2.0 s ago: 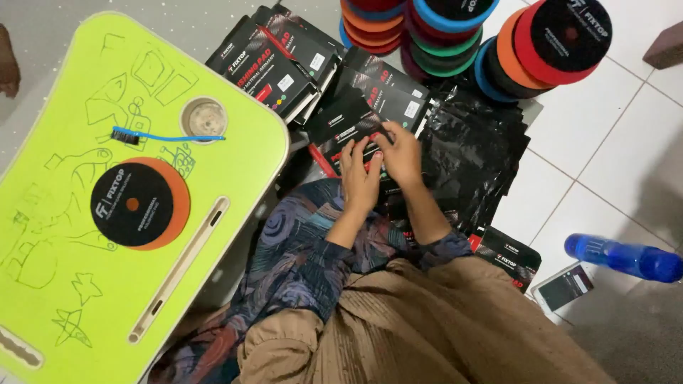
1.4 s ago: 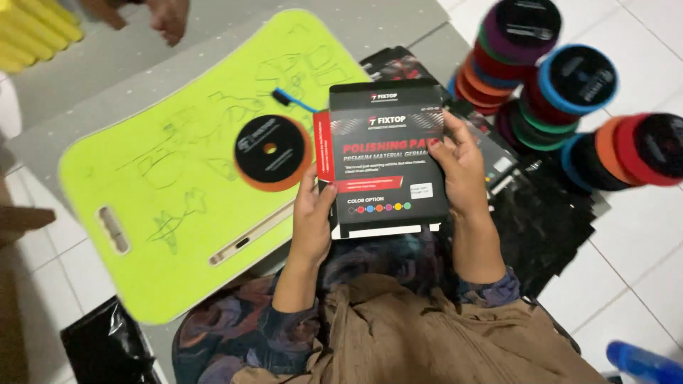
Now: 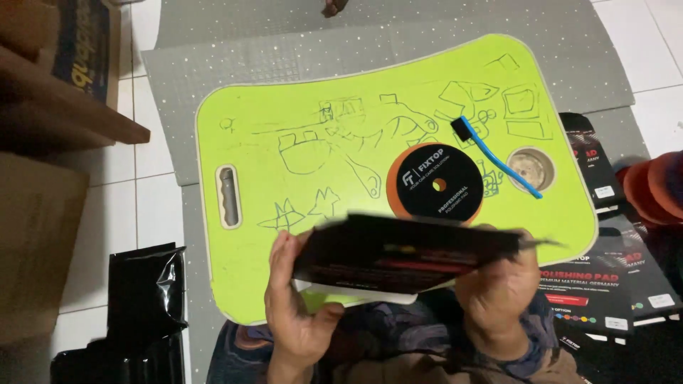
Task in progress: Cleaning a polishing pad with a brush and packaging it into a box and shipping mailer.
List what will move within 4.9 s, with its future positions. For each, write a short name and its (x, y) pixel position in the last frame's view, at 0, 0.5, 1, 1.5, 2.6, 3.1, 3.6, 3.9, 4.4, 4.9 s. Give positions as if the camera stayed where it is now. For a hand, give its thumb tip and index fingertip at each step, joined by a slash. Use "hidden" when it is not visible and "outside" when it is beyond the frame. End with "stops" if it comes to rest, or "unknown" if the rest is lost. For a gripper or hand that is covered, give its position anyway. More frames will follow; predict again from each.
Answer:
black Fixtop polishing pad box: (406, 256) (353, 239) (335, 219) (401, 294) (369, 205) (358, 212) (357, 211) (364, 200) (358, 195) (363, 191)
left hand: (337, 307)/(293, 240) (289, 244)/(290, 225) (327, 284)/(302, 257) (338, 335)/(325, 326) (299, 283)/(336, 231) (300, 284)/(315, 236) (314, 284)/(305, 238) (322, 266)/(314, 245) (313, 252)/(318, 251) (343, 260)/(336, 253)
right hand: (500, 264)/(501, 233) (419, 229)/(424, 188) (342, 324)/(339, 270) (425, 249)/(451, 210) (423, 219)/(447, 163) (415, 219)/(435, 171) (419, 236)/(421, 189) (432, 231)/(434, 192) (433, 224)/(427, 203) (450, 212)/(440, 199)

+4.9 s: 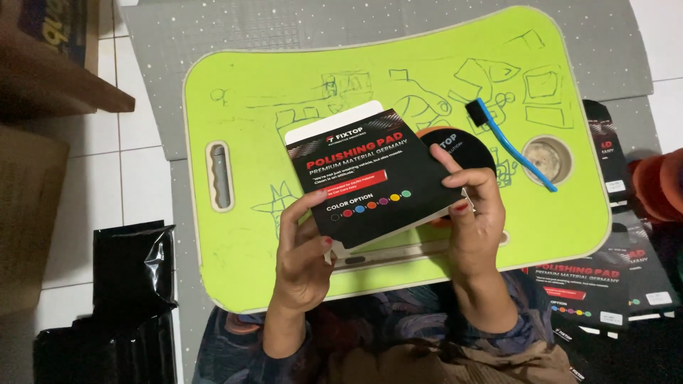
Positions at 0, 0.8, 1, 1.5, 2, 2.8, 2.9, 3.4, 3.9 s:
black Fixtop polishing pad box: (368, 175) (346, 174) (349, 173) (344, 173) (352, 173) (362, 176) (362, 176) (351, 174) (351, 175)
left hand: (343, 248)/(337, 242) (289, 233)/(266, 236) (300, 239)/(278, 233) (293, 241)/(274, 233) (310, 237)/(294, 235) (342, 243)/(337, 244) (346, 244)/(341, 243) (302, 231)/(308, 231) (308, 237)/(314, 235)
right hand: (464, 203)/(450, 187) (440, 229)/(418, 209) (435, 215)/(424, 200) (431, 223)/(422, 216) (432, 202)/(445, 197) (445, 191)/(457, 185) (445, 191)/(456, 185) (429, 211)/(436, 190) (430, 202)/(452, 198)

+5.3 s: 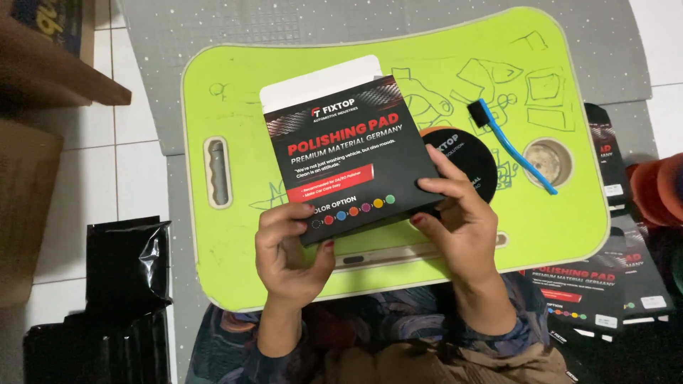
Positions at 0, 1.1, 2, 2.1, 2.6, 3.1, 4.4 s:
black Fixtop polishing pad box: (350, 156) (357, 144) (361, 145) (361, 145) (358, 148) (363, 151) (363, 161)
left hand: (330, 238)/(301, 229) (329, 229)/(338, 215) (336, 228)/(343, 219) (337, 228)/(344, 219) (338, 228)/(347, 221) (340, 227)/(338, 220) (318, 226)/(317, 218)
right hand: (410, 213)/(421, 183) (412, 210)/(428, 193) (413, 210)/(431, 193) (413, 211)/(430, 194) (416, 210)/(431, 195) (416, 205)/(429, 190) (433, 190)/(437, 173)

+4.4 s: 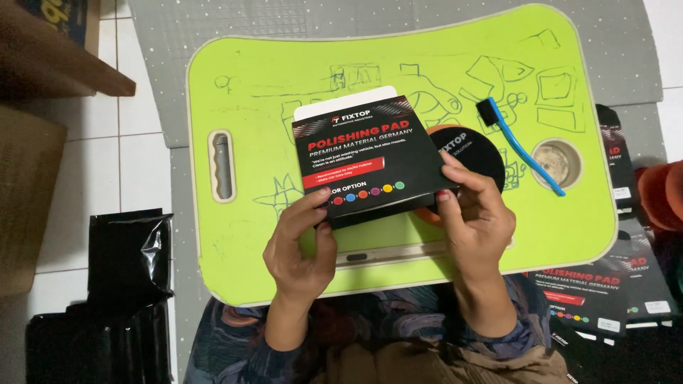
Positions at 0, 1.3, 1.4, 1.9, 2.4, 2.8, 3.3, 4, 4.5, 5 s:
black Fixtop polishing pad box: (370, 158) (371, 158) (367, 156) (376, 148) (351, 166) (349, 205) (374, 240) (327, 167) (334, 172) (336, 172)
left hand: (324, 223)/(323, 215) (302, 225)/(316, 205) (301, 225)/(316, 204) (334, 231)/(327, 207) (310, 210)/(284, 173) (288, 232)/(279, 179) (306, 264)/(307, 213) (258, 196)/(264, 169) (254, 196)/(271, 173) (264, 197)/(275, 174)
right hand: (440, 189)/(445, 172) (430, 198)/(458, 158) (428, 202)/(454, 158) (443, 197)/(459, 173) (417, 220)/(470, 157) (410, 229)/(425, 183) (428, 249)/(437, 215) (432, 209)/(470, 177) (420, 212)/(430, 196) (445, 199)/(452, 203)

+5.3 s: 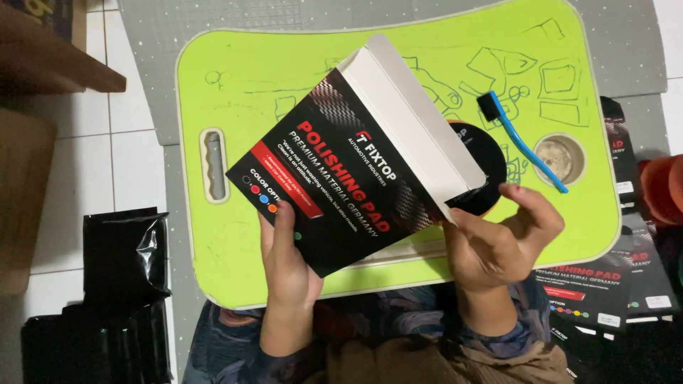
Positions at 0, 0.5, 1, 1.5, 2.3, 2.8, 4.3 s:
black Fixtop polishing pad box: (341, 171) (326, 165) (380, 225) (350, 200) (352, 169) (309, 167) (299, 166)
orange and black polishing pad: (473, 165) (473, 165) (473, 165) (473, 165) (473, 165) (457, 171) (441, 233)
left hand: (281, 206)/(273, 172) (274, 207)/(259, 167) (318, 221)/(315, 183) (278, 202)/(277, 175) (262, 204)/(238, 172) (222, 200)/(225, 187) (383, 274)/(341, 216)
right hand: (456, 203)/(456, 214) (439, 225)/(425, 224) (466, 193)/(475, 174) (448, 213)/(484, 145) (434, 199)/(454, 158) (428, 206)/(426, 174) (526, 238)/(505, 188)

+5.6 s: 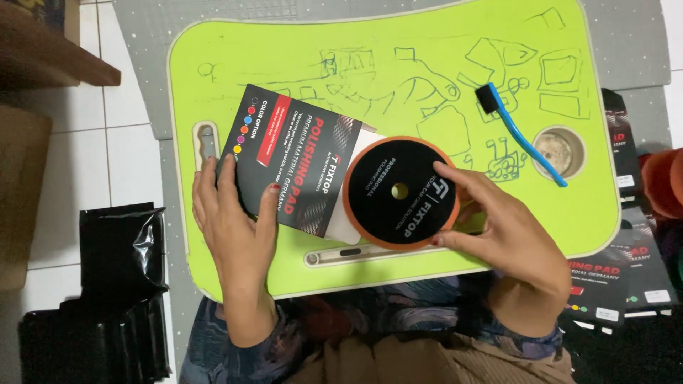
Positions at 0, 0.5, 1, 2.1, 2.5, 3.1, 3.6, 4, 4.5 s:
black Fixtop polishing pad box: (296, 162) (287, 158) (284, 150) (295, 190) (309, 193) (309, 192) (312, 193) stops
orange and black polishing pad: (400, 192) (392, 191) (379, 191) (386, 191) (378, 200) (378, 199) (377, 202) (383, 200) (384, 196)
left hand: (270, 189)/(228, 159) (348, 218)/(287, 154) (328, 204)/(290, 164) (253, 189)/(231, 169) (266, 189)/(244, 166) (265, 188)/(242, 167) (269, 190)/(244, 164) (273, 192)/(248, 168) (273, 192)/(248, 168)
right hand: (436, 239)/(435, 165) (423, 242)/(418, 174) (407, 241)/(408, 175) (418, 236)/(409, 177) (400, 241)/(388, 191) (386, 237)/(391, 176) (373, 251)/(391, 176) (384, 238)/(398, 174) (387, 234)/(401, 173)

